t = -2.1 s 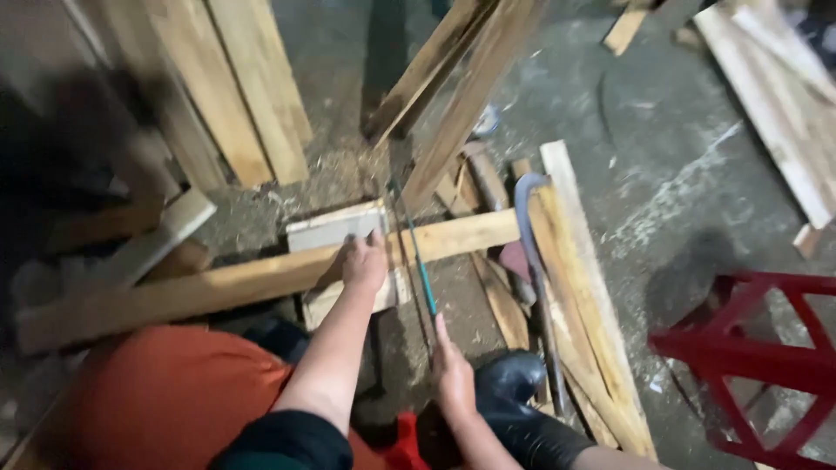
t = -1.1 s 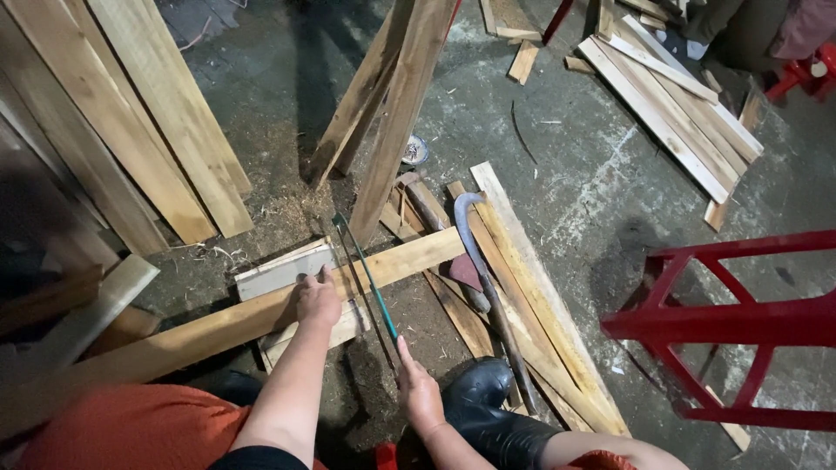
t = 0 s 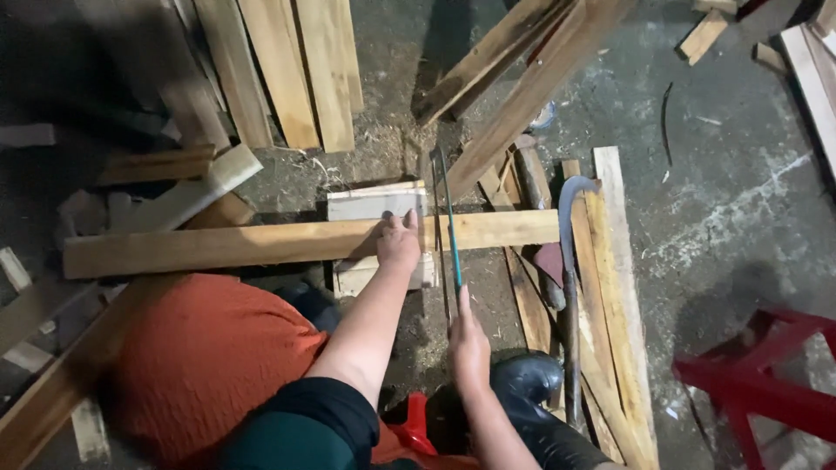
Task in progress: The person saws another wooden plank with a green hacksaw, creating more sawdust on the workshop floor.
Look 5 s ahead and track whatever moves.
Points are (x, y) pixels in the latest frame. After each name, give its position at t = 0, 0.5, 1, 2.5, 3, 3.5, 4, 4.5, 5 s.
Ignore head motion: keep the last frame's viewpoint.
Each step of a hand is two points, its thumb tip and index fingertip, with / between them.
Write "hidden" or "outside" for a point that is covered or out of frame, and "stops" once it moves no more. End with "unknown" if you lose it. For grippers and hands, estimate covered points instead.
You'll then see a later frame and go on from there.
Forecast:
green hacksaw: (451, 222) (446, 180) (451, 209) (443, 186) (449, 246) (453, 248) (439, 205) (444, 215) (445, 234)
left hand: (408, 238)/(412, 214) (410, 242)/(412, 214) (412, 254)/(410, 218) (400, 252)/(401, 224) (412, 216)/(392, 221) (410, 263)/(415, 221) (408, 255)/(401, 218) (402, 249)/(405, 224) (396, 232)/(412, 202)
right hand: (458, 325)/(464, 288) (452, 273)/(457, 234) (453, 304)/(462, 266) (450, 281)/(454, 239) (466, 356)/(468, 310) (471, 357)/(474, 308) (452, 298)/(455, 259) (446, 311)/(454, 278) (450, 334)/(460, 298)

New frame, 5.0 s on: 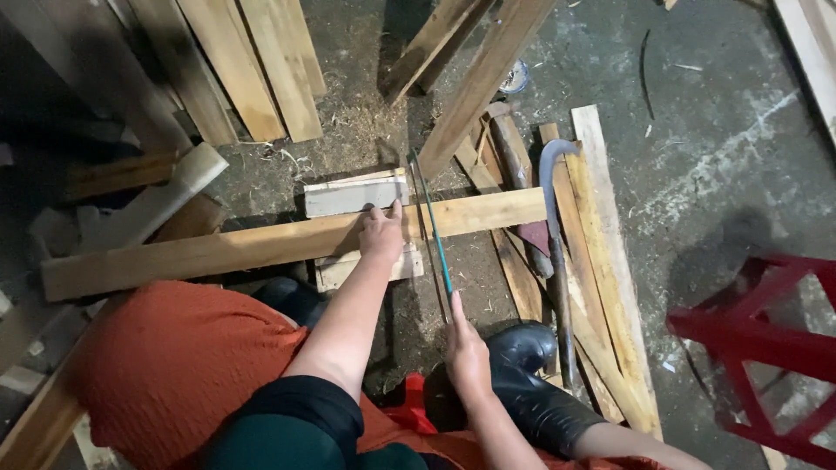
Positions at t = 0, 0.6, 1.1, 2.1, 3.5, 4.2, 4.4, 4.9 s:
green hacksaw: (434, 230) (435, 224) (436, 216) (429, 201) (434, 217) (428, 216) (417, 158) (414, 165)
left hand: (384, 232)/(398, 199) (399, 208)/(380, 212) (391, 232)/(396, 208) (387, 225)/(393, 202) (387, 215)/(390, 196) (387, 220)/(390, 199) stops
right hand: (450, 330)/(457, 294) (463, 331)/(461, 284) (464, 306)/(458, 263) (448, 300)/(448, 260) (444, 301)/(452, 273) (439, 303)/(449, 288) (431, 240)/(437, 222) (426, 245)/(432, 235)

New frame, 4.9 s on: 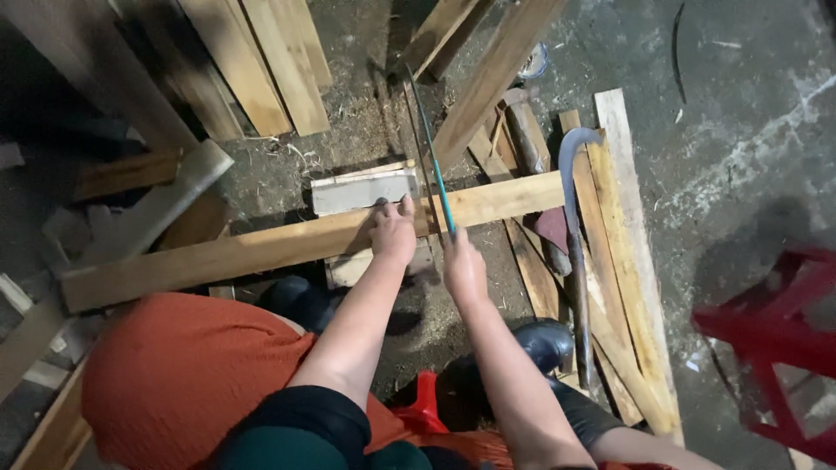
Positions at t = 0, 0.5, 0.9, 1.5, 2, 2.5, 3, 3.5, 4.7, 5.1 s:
green hacksaw: (432, 158) (438, 176) (445, 165) (443, 200) (440, 204) (443, 212) (441, 216) (440, 212) (644, 220) (582, 225)
long light wooden plank: (316, 239) (315, 234) (308, 228) (295, 235) (299, 234) (307, 235) (307, 233) (304, 233) (335, 236) (334, 242)
left hand: (402, 222)/(407, 201) (403, 218)/(408, 195) (398, 219)/(400, 195) (397, 214)/(401, 194) (397, 216)/(401, 195) (397, 215)/(400, 195) (400, 214)/(401, 194) (404, 211)/(398, 189) (414, 222)/(413, 231) (406, 224)/(410, 228)
right hand: (445, 243)/(452, 232) (449, 258)/(457, 248) (457, 267)/(465, 241) (453, 293)/(456, 284) (452, 298)/(458, 289) (458, 306)/(460, 296) (457, 309)/(460, 299) (456, 310)/(463, 298) (612, 388)/(601, 410) (568, 375)/(565, 367)

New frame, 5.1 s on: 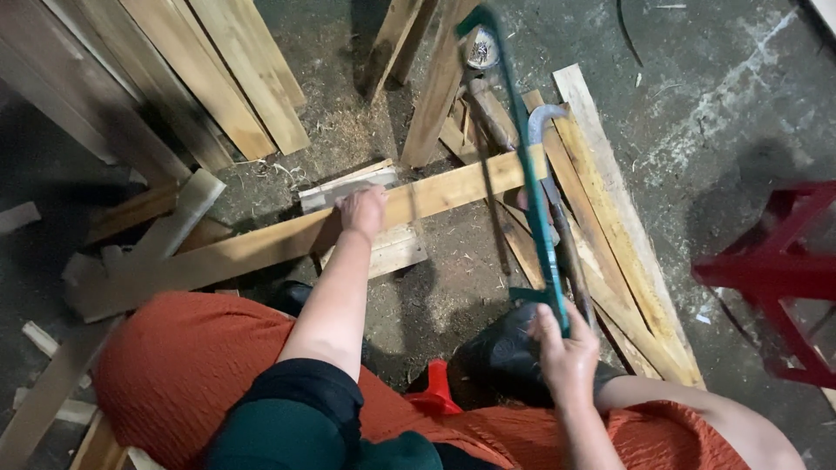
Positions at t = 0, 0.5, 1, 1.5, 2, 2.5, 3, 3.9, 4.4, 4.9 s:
green hacksaw: (526, 170) (442, 225) (442, 226) (440, 226) (430, 223) (422, 212) (420, 208) (420, 203) (416, 190) (413, 178)
long light wooden plank: (311, 235) (305, 234) (302, 235) (299, 235) (289, 237) (286, 235) (287, 239) (279, 234) (287, 232) (291, 229)
left hand: (377, 209)/(381, 212) (393, 226)/(386, 183) (376, 217)/(386, 189) (377, 218)/(387, 186) (379, 189)/(380, 173) (378, 200)/(381, 192) (376, 203)/(380, 192) stops
right hand: (539, 312)/(537, 307) (477, 317)/(481, 303) (473, 315)/(478, 304) (471, 317)/(476, 306) (458, 312)/(463, 297) (445, 304)/(448, 287) (441, 297)/(444, 285) (440, 283)/(444, 278) (428, 273)/(432, 264) (425, 260)/(430, 260)

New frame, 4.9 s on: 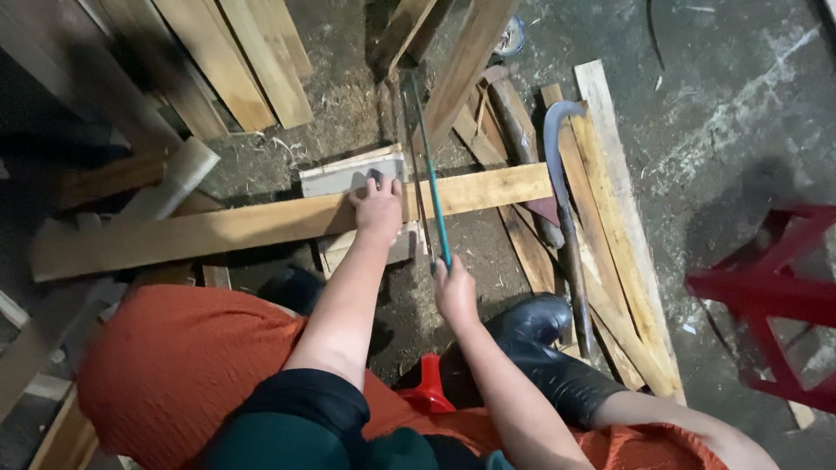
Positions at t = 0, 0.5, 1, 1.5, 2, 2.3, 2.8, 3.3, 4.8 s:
green hacksaw: (431, 175) (439, 168) (434, 213) (433, 219) (416, 158) (431, 203) (429, 195) (426, 186) (429, 129)
right hand: (437, 263)/(440, 262) (451, 251)/(452, 244) (447, 306)/(450, 297) (454, 309)/(450, 303) (445, 241)/(440, 237) (457, 296)/(454, 292) (450, 287)/(444, 281) (447, 273)/(443, 276) (461, 237)/(459, 229)

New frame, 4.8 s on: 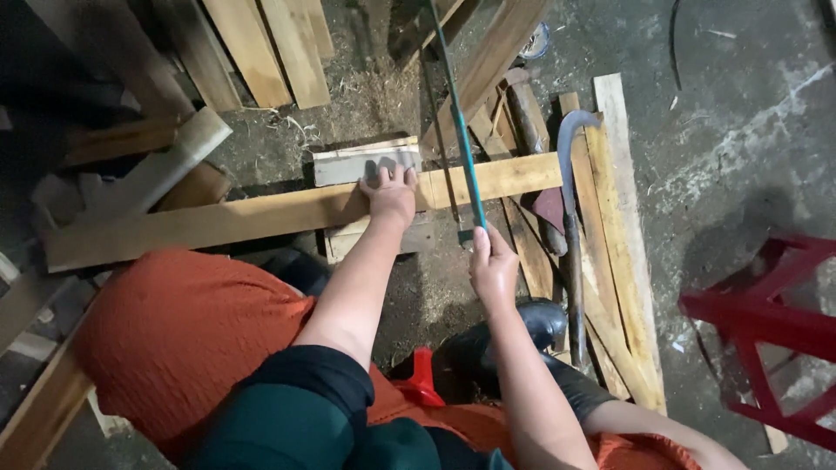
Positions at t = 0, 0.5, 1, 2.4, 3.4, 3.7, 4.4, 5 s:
green hacksaw: (457, 117) (450, 166) (446, 167) (446, 186) (433, 153) (449, 191) (439, 148) (429, 136)
right hand: (478, 230)/(475, 222) (470, 261)/(470, 253) (462, 263)/(461, 255) (465, 283)/(462, 275) (453, 243)/(448, 236) (469, 288)/(462, 281) (458, 238)/(451, 236) (447, 225)/(445, 222)

